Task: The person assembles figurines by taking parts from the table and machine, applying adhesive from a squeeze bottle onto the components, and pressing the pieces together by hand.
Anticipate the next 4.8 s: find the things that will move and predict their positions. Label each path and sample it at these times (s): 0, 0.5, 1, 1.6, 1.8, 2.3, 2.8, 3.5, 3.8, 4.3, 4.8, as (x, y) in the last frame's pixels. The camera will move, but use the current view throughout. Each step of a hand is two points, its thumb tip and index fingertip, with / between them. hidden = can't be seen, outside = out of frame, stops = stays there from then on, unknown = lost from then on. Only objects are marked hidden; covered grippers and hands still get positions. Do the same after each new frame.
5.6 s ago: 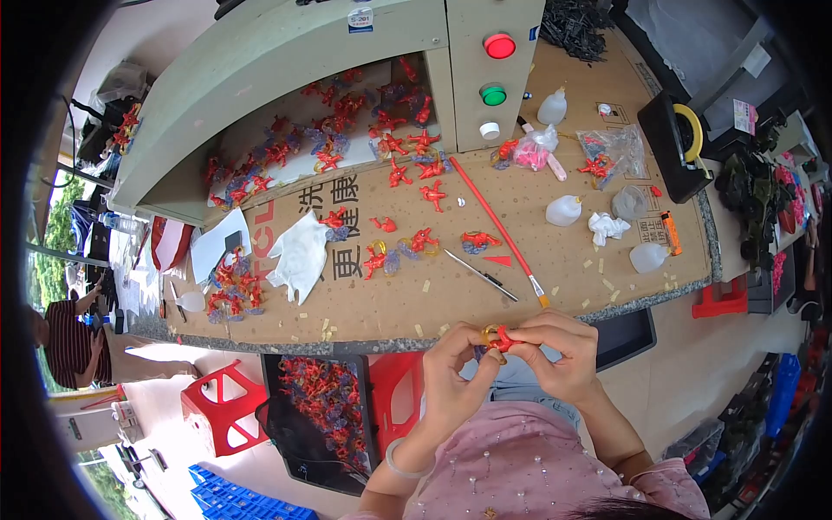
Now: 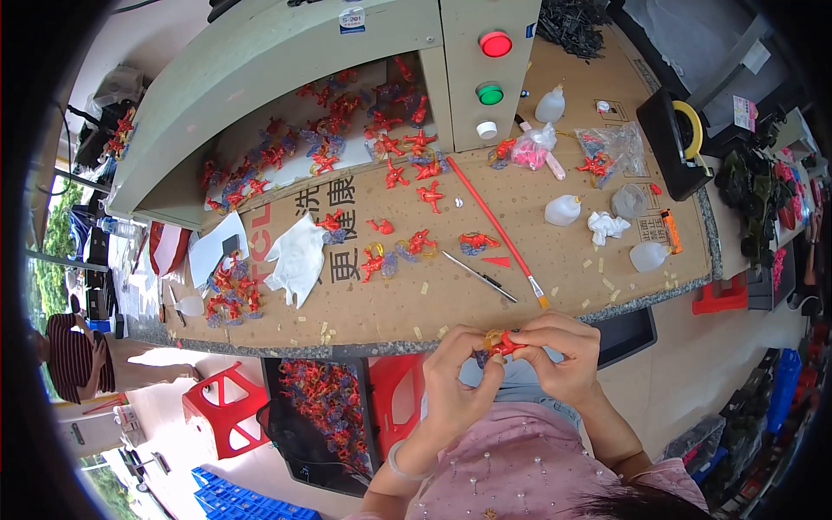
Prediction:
left hand: (494, 356)/(492, 346) (493, 357)/(491, 345) (493, 356)/(491, 346) (493, 355)/(491, 345) (497, 353)/(495, 346) (497, 348)/(501, 343) (488, 340)/(507, 332) (481, 339)/(516, 350) (483, 336)/(522, 360) (502, 344)/(508, 336) (485, 334)/(497, 324)

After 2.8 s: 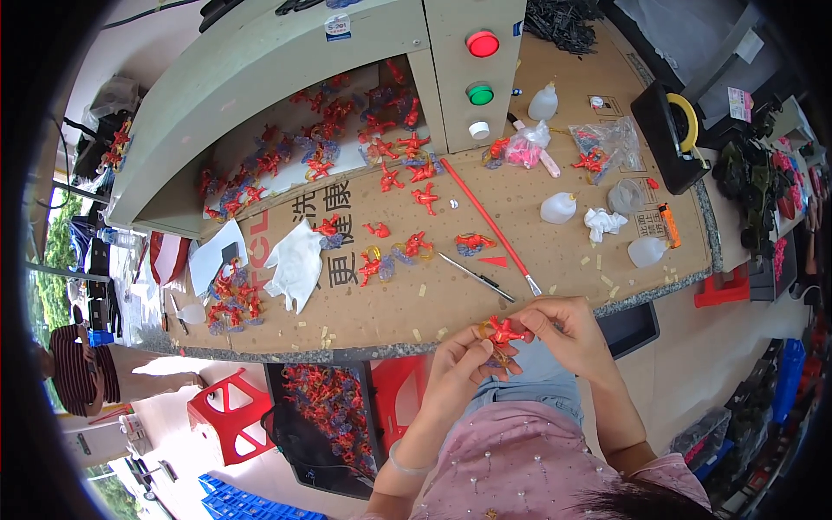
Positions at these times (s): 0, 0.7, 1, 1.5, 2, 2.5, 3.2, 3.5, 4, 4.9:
red figurine with translucent blue and yellow parts: (502, 335) (505, 344) (502, 347) (507, 344) (495, 336) (496, 341) (493, 343) (495, 350) (502, 354) (507, 341)
left hand: (487, 340)/(505, 332) (480, 339)/(515, 349) (481, 337)/(521, 360) (501, 344)/(506, 336) (483, 334)/(495, 324) (486, 338)/(499, 335) (505, 350)/(499, 325) (503, 358)/(494, 324) (505, 364)/(494, 334) (511, 350)/(500, 326)
right hand: (521, 321)/(511, 321) (521, 332)/(506, 322) (520, 336)/(511, 328) (515, 339)/(508, 328) (515, 343)/(515, 332) (518, 341)/(519, 336) (517, 341)/(522, 334) (516, 343)/(519, 333) (509, 333)/(510, 327) (645, 256)/(676, 246)

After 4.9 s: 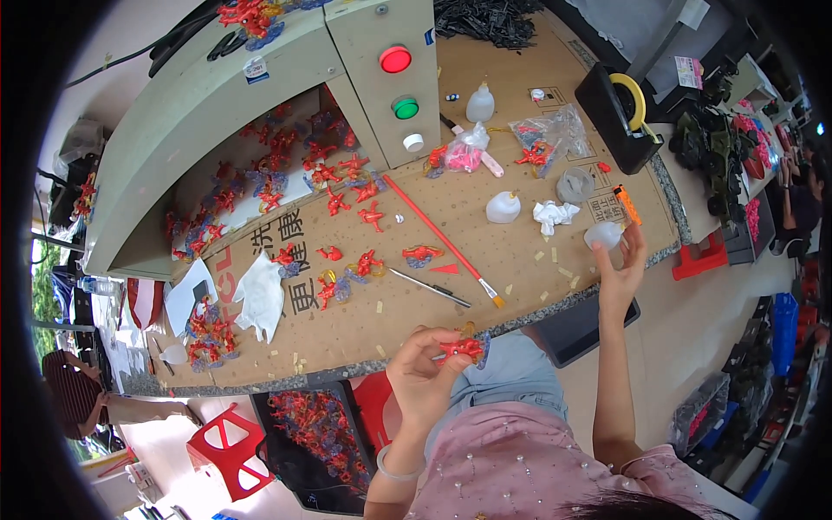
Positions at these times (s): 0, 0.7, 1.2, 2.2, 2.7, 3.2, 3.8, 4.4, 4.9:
red figurine with translucent blue and yellow parts: (465, 348) (460, 353) (455, 357) (449, 356) (440, 352) (445, 355) (470, 363) (456, 372) (452, 373)
translucent squeeze bottle with yellow nozzle: (603, 235) (538, 338) (525, 336) (518, 356) (585, 295) (592, 242) (586, 246) stops
left hand: (471, 356)/(455, 335) (468, 361)/(453, 337) (464, 362)/(454, 339) (454, 359)/(453, 337) (450, 357)/(433, 329) (449, 360)/(437, 339) (474, 369)/(464, 346) (466, 376)/(447, 352) (462, 376)/(444, 352)
right hand: (603, 241)/(636, 226) (546, 357)/(534, 322) (519, 359)/(517, 325) (505, 372)/(518, 338) (585, 315)/(570, 279) (583, 248)/(593, 227) (508, 357)/(507, 331) (485, 356)/(473, 352) (484, 353)/(470, 352)

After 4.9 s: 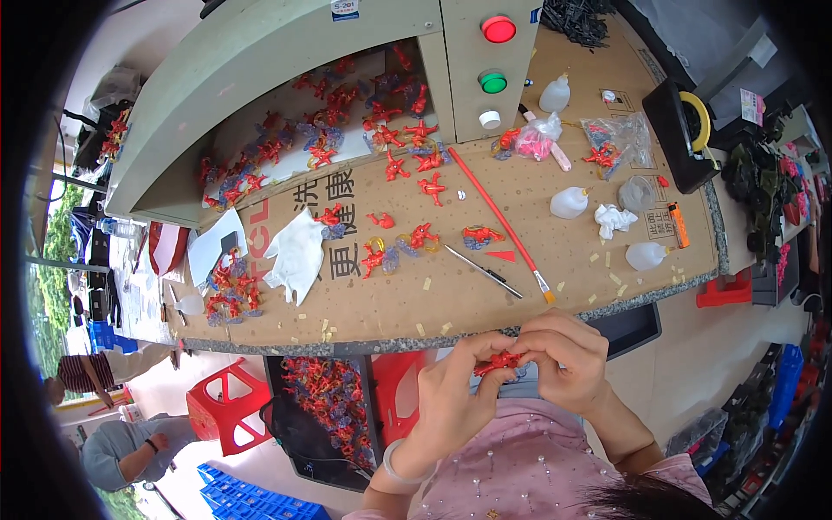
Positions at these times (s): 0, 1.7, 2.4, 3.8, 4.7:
red figurine with translucent blue and yellow parts: (501, 363) (498, 365) (499, 366) (499, 366) (492, 339)
left hand: (507, 366)/(497, 340) (502, 369)/(492, 341) (510, 373)/(494, 341) (502, 371)/(499, 332) (500, 347)/(480, 295)
right hand: (535, 347)/(526, 343) (533, 350)/(523, 348) (533, 351)/(523, 349) (531, 352)/(523, 350) (592, 257)/(619, 221)

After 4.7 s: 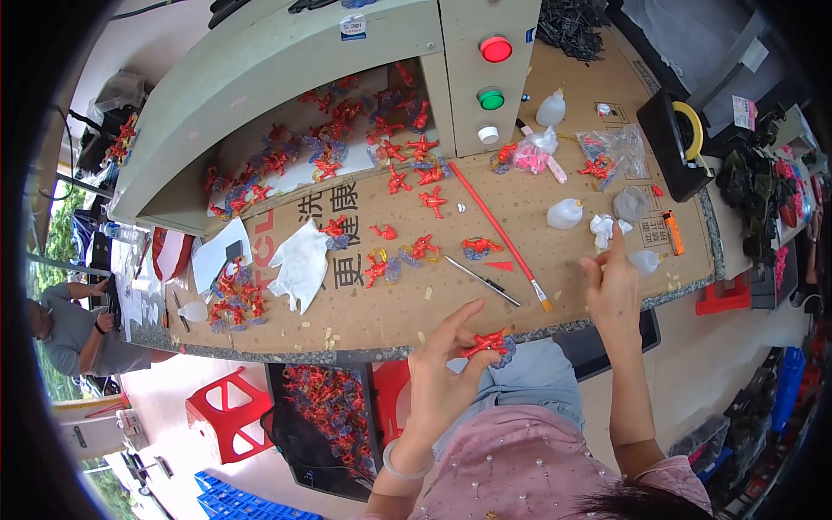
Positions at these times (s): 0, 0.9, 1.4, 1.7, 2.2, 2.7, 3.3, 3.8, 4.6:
red figurine with translucent blue and yellow parts: (490, 346) (491, 347) (495, 351) (501, 348) (498, 343) (501, 347) (496, 347) (510, 358) (517, 366)
crumpled white tissue: (606, 230) (581, 310) (580, 305) (584, 235) stops
left hand: (498, 354)/(479, 303) (498, 359)/(484, 314) (504, 362)/(490, 315) (509, 361)/(487, 309) (502, 352)/(485, 310) (469, 336)/(481, 315) (488, 347)/(489, 332) (496, 361)/(497, 350) (497, 367)/(505, 352)
right hand: (588, 266)/(614, 230) (581, 285)/(585, 314) (563, 302)/(581, 281) (597, 265)/(619, 231) (500, 383)/(512, 324) (521, 361)/(500, 332) (519, 363)/(511, 337) (530, 365)/(522, 351) (535, 373)/(525, 355)

